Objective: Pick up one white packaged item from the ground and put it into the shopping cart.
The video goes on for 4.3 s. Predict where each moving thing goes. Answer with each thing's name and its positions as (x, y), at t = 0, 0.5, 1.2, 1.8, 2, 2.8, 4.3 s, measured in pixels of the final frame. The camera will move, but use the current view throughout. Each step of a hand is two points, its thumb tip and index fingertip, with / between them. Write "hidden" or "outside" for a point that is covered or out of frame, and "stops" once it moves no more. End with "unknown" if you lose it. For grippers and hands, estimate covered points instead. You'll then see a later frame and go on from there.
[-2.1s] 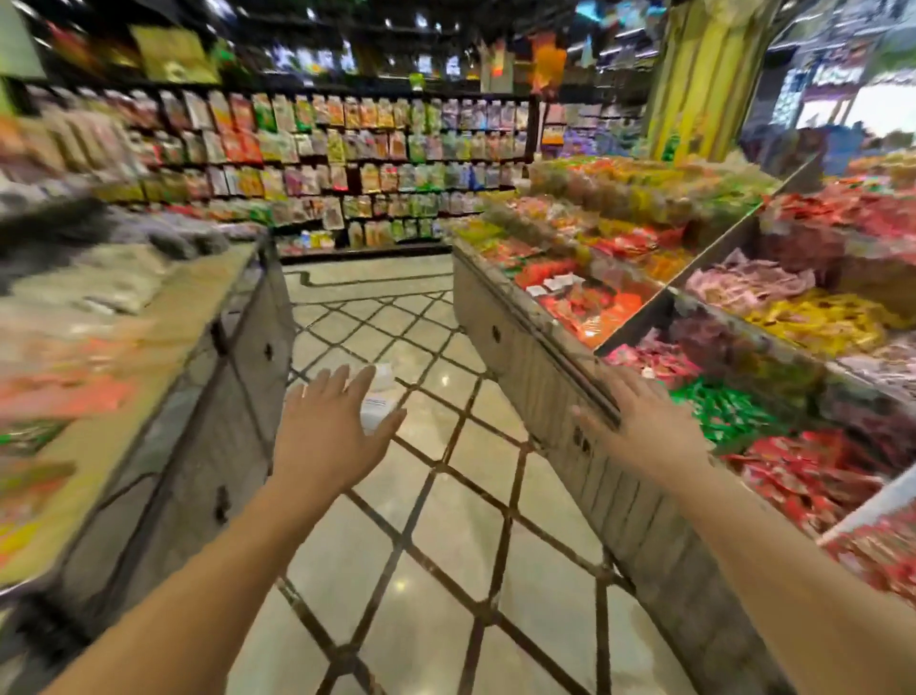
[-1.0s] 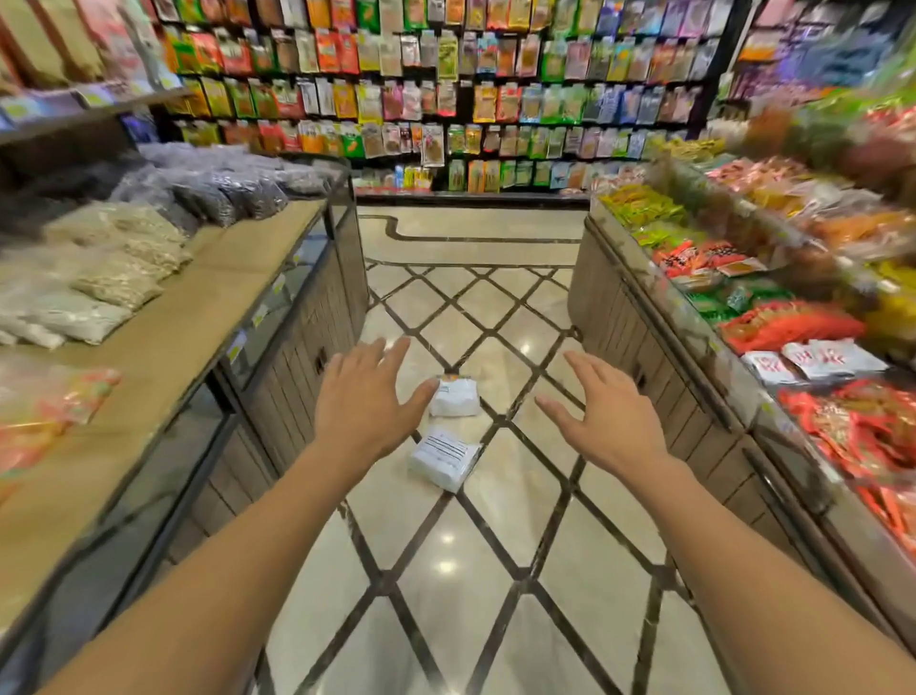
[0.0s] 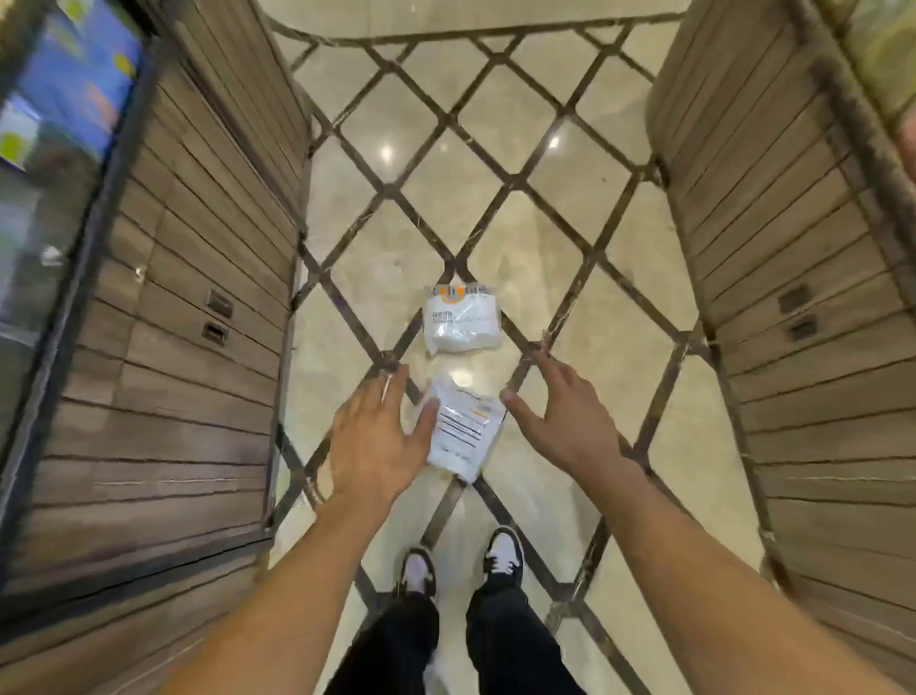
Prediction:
white pack of plastic bowls: (458, 428) (458, 428) (455, 431) (463, 423) (474, 408) (742, 229) hidden
left hand: (435, 401)/(404, 377) (442, 419)/(429, 407) (454, 414)/(427, 401) (463, 403)/(433, 393) (472, 393)/(444, 381) (734, 149)/(618, 139) unknown
right hand: (503, 389)/(535, 351) (472, 432)/(498, 419) (467, 415)/(490, 422) (476, 404)/(500, 411) (484, 393)/(516, 396) (862, 180)/outside unknown

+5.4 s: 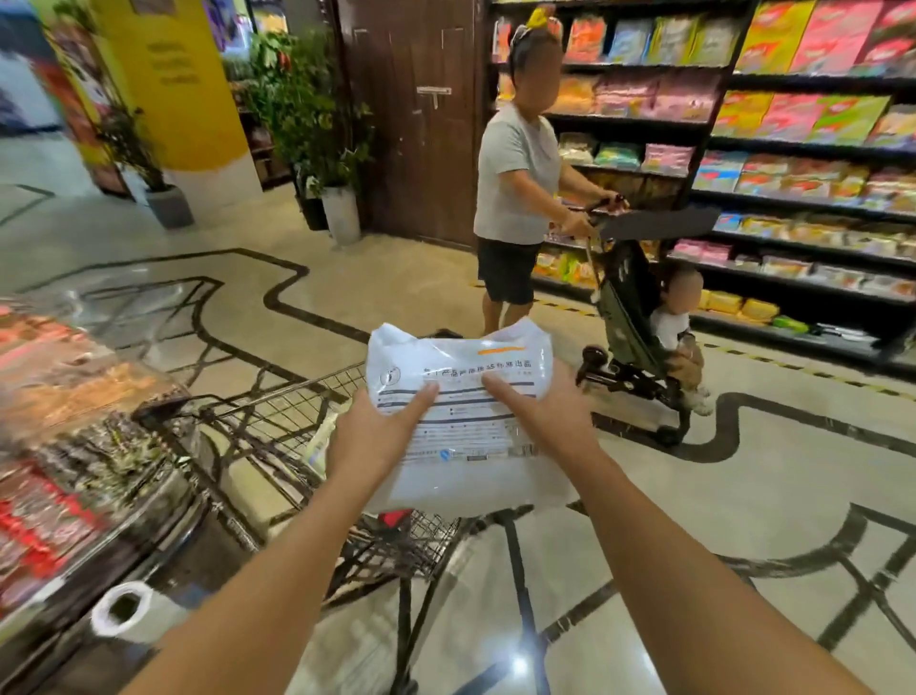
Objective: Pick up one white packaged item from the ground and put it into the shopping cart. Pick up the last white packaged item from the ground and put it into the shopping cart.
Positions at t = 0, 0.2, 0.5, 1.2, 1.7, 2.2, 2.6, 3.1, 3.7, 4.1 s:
white pack of plastic bowls: (461, 418) (464, 360) (440, 331) (428, 361) (445, 354) (437, 361) (437, 354) hidden hidden hidden
left hand: (438, 377)/(404, 397) (445, 331)/(419, 361) (420, 320)/(399, 339) (413, 355)/(383, 385) (433, 354)/(403, 378) (433, 351)/(408, 367) (341, 365)/(305, 372) outside unknown
right hand: (480, 376)/(511, 359) (477, 332)/(497, 322) (449, 311)/(470, 307) (428, 353)/(443, 349) (442, 344)/(451, 346) (431, 362)/(442, 356) (364, 346)/(355, 332) (86, 476)/(20, 434) unknown

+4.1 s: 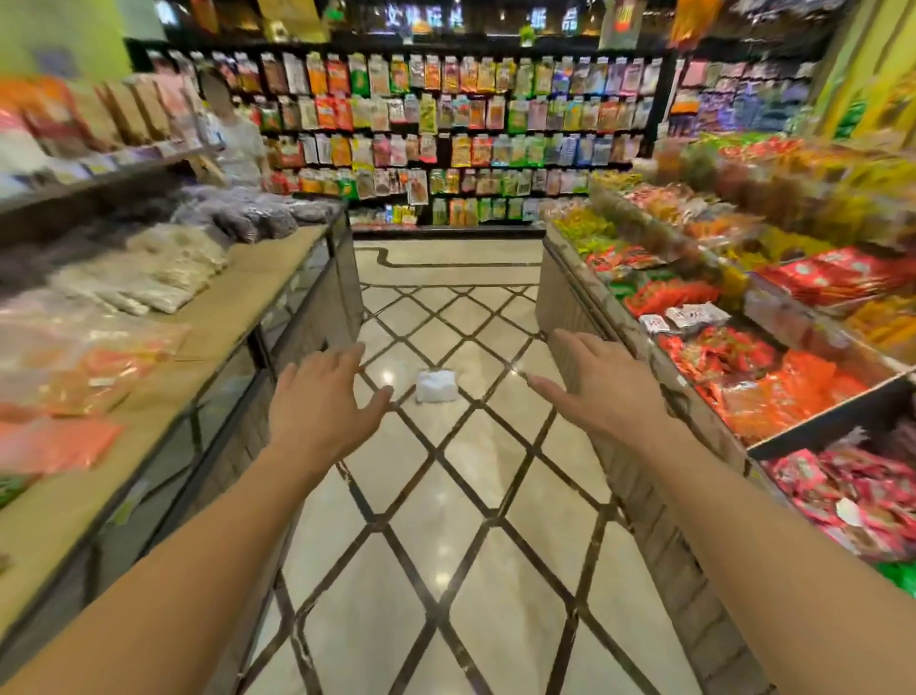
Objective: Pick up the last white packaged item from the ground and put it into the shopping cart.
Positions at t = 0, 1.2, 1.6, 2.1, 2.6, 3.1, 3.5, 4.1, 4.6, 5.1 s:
white pack of plastic bowls: (437, 385) (437, 385) (437, 385) (437, 385) (437, 385) (435, 386) (436, 376) (474, 267) (546, 213) (593, 251)
left hand: (389, 385)/(359, 341) (402, 218)/(386, 213) (400, 209)/(384, 210) (411, 254)/(402, 252) (428, 348)/(419, 351) (432, 371)/(415, 377) (432, 361)/(418, 368) (469, 249)/(456, 256) (540, 185)/(543, 192) (584, 193)/(617, 214)
right hand: (525, 374)/(556, 325) (444, 226)/(456, 216) (433, 224)/(443, 216) (435, 252)/(445, 248) (443, 344)/(451, 342) (442, 370)/(460, 372) (442, 360)/(455, 364) (482, 250)/(497, 260) (551, 191)/(575, 201) (583, 205)/(612, 236)

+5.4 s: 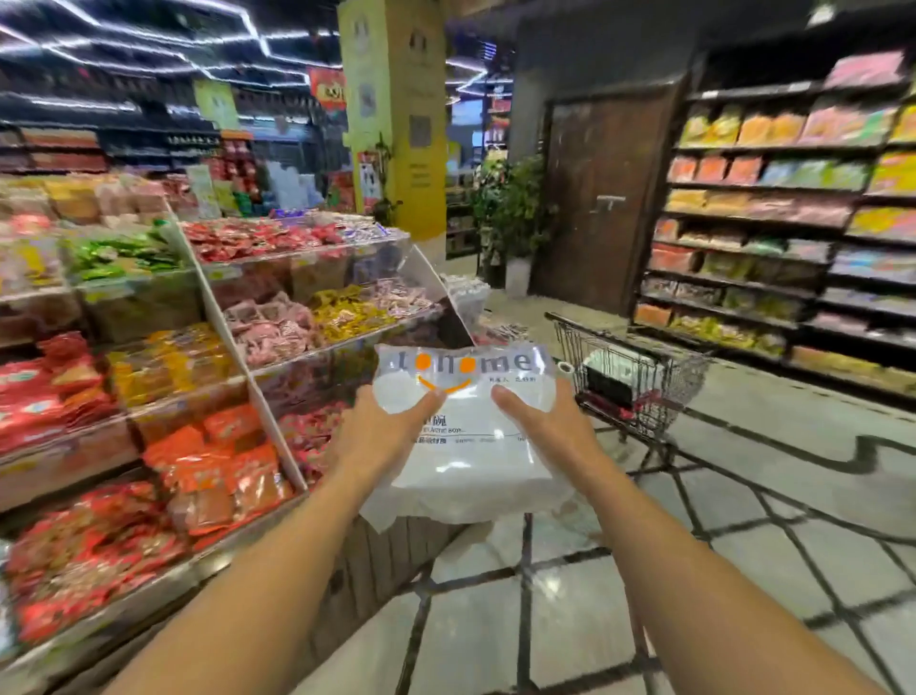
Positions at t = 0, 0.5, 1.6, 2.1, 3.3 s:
white pack of plastic bowls: (464, 433) (632, 393) (704, 319) (679, 312) (616, 350)
left hand: (447, 381)/(397, 397) (629, 351)/(587, 368) (709, 287)/(672, 304) (677, 287)/(649, 301) (607, 341)/(593, 355)
right hand: (492, 384)/(529, 374) (667, 352)/(695, 356) (722, 292)/(733, 306) (692, 291)/(699, 298) (614, 335)/(616, 337)

